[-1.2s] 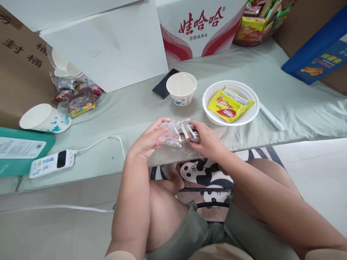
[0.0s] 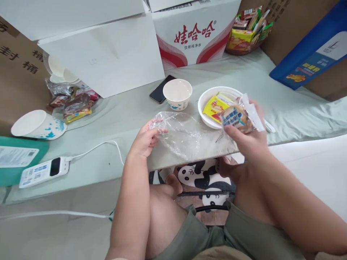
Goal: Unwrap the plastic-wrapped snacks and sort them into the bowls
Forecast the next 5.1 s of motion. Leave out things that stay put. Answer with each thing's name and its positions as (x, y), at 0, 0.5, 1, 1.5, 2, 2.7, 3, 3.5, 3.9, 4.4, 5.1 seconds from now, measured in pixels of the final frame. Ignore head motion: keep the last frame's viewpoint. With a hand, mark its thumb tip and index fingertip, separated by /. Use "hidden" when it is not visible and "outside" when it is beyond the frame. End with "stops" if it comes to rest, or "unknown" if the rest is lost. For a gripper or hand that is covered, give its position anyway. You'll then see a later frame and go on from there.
bunch of small brown-and-white snack packets: (240, 118) (217, 113) stops
clear plastic wrap sheet: (178, 134) (191, 139) (196, 135) (197, 162) (195, 151) (198, 129) (194, 125) (219, 130) (220, 133) (213, 134) (234, 137)
left hand: (161, 134)/(161, 121) (174, 130)/(173, 124) (175, 131)/(173, 127) (193, 131)/(190, 141) (172, 120)/(170, 132) (182, 124)/(177, 128) (182, 120)/(178, 121) (179, 122)/(177, 127) (187, 130)/(188, 133) (178, 120)/(175, 120) (189, 132)/(186, 124)
right hand: (219, 125)/(229, 100) (213, 134)/(214, 118) (232, 122)/(226, 121) (199, 138)/(196, 145) (225, 119)/(213, 126) (245, 120)/(245, 109) (225, 122)/(227, 125) (259, 105)/(267, 98) (240, 110)/(248, 104) (254, 108)/(249, 115) (260, 105)/(260, 111)

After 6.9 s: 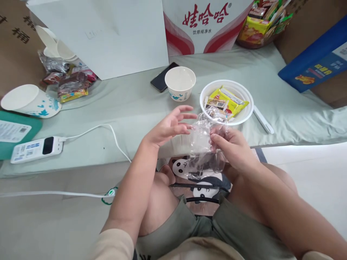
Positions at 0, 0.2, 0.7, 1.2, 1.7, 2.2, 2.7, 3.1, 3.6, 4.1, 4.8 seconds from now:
clear plastic wrap sheet: (205, 144) (207, 141) (209, 134) (210, 137) (204, 136) (205, 133) (198, 135) (197, 134) (207, 135) (206, 133) (203, 131)
left hand: (193, 132)/(197, 114) (202, 134)/(199, 122) (201, 114)/(197, 119) (204, 134)/(204, 127) (191, 118)/(186, 118) (200, 126)/(198, 115) (199, 120)/(198, 113) (180, 98)/(179, 110) (198, 111)/(192, 118) (171, 95)/(171, 106) (200, 126)/(199, 126)
right hand: (207, 137)/(207, 137) (210, 133)/(211, 135) (216, 128)/(217, 132) (212, 131)/(213, 135) (210, 130)/(212, 137) (211, 130)/(213, 136) (207, 133)/(207, 136) (209, 132)/(210, 137) (219, 128)/(219, 134) (222, 127)/(222, 134) (221, 125)/(215, 129)

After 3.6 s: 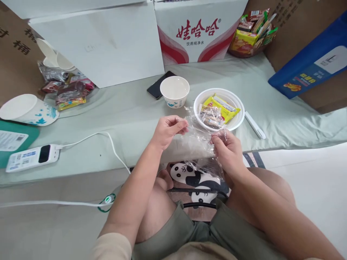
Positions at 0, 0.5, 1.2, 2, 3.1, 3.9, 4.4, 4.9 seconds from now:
clear plastic wrap sheet: (201, 143) (200, 141) (197, 140) (200, 138) (192, 146) (195, 143) (193, 135) (196, 144)
left hand: (190, 122)/(185, 127) (165, 106)/(166, 116) (192, 136)/(192, 134) (197, 139)/(195, 136) (188, 127)/(184, 136) (189, 135)/(183, 119) (188, 133)/(185, 131) (178, 127)/(178, 133)
right hand: (211, 136)/(212, 142) (214, 135)/(215, 141) (212, 134)/(208, 136) (214, 140)/(212, 134) (216, 145)/(210, 151) (206, 137)/(207, 138) (206, 135)/(202, 130) (211, 137)/(205, 148)

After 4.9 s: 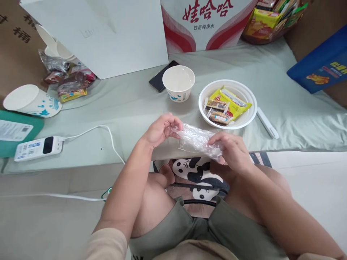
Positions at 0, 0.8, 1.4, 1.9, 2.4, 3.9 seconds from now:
clear plastic wrap sheet: (200, 142) (195, 137) (197, 79) (182, 84) (190, 83) (189, 79)
clear plastic wrap sheet: (72, 84) (72, 84) (72, 84) (72, 84) (72, 84) (159, 101)
dark brown snack packets: (73, 86) (73, 86) (73, 86) (73, 86) (73, 86) (160, 105)
left hand: (179, 122)/(180, 129) (194, 135)/(195, 129) (173, 118)/(175, 112) (167, 108)/(169, 108) (169, 108)/(169, 108) (123, 103)/(129, 96)
right hand: (216, 135)/(209, 147) (199, 138)/(202, 142) (187, 86)/(194, 76) (183, 81)/(180, 74) (184, 91)/(187, 89) (138, 103)/(141, 98)

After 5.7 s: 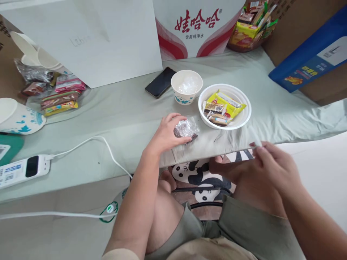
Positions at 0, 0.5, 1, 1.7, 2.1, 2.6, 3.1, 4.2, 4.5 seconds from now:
clear plastic wrap sheet: (186, 129) (191, 128) (187, 133) (196, 136) (195, 140) (178, 157) (170, 144) (187, 152) (190, 151)
dark brown snack packets: (185, 131) (188, 132) (195, 141) (192, 136) (195, 141) (193, 143) (189, 135) (245, 115) (225, 108)
white utility knife: (257, 147) (263, 123) stops
left hand: (188, 137)/(185, 120) (188, 133)/(185, 131) (175, 123)/(172, 125) (168, 121)/(165, 118) (158, 119)/(155, 120) (149, 120)/(147, 133) (164, 131)/(161, 134) (164, 124)/(160, 130) (168, 123)/(162, 129)
right hand: (253, 147)/(248, 154) (259, 127)/(256, 125) (193, 147)/(190, 138) (231, 145)/(232, 140) (230, 144)/(227, 144) (212, 159)/(206, 163) (189, 142)/(189, 130) (239, 125)/(238, 109) (240, 108)/(236, 96)

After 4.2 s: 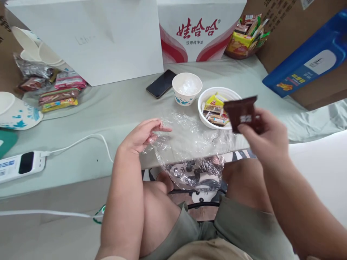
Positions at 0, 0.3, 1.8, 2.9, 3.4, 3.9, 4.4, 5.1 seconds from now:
clear plastic wrap sheet: (187, 148) (189, 148) (219, 144) (222, 145) (225, 139) (230, 145) (221, 145) (234, 132)
dark brown snack packets: (242, 115) (223, 109) stops
left hand: (165, 122)/(160, 128) (169, 122)/(163, 127) (177, 147)/(187, 125) (196, 117)/(185, 115) (194, 122)/(184, 119) (190, 119)/(188, 124) (203, 135)/(193, 126) (223, 136)/(218, 127)
right hand: (235, 124)/(235, 110) (236, 109)/(233, 98) (250, 116)/(258, 115) (260, 122)/(264, 125) (264, 123)/(266, 126) unknown

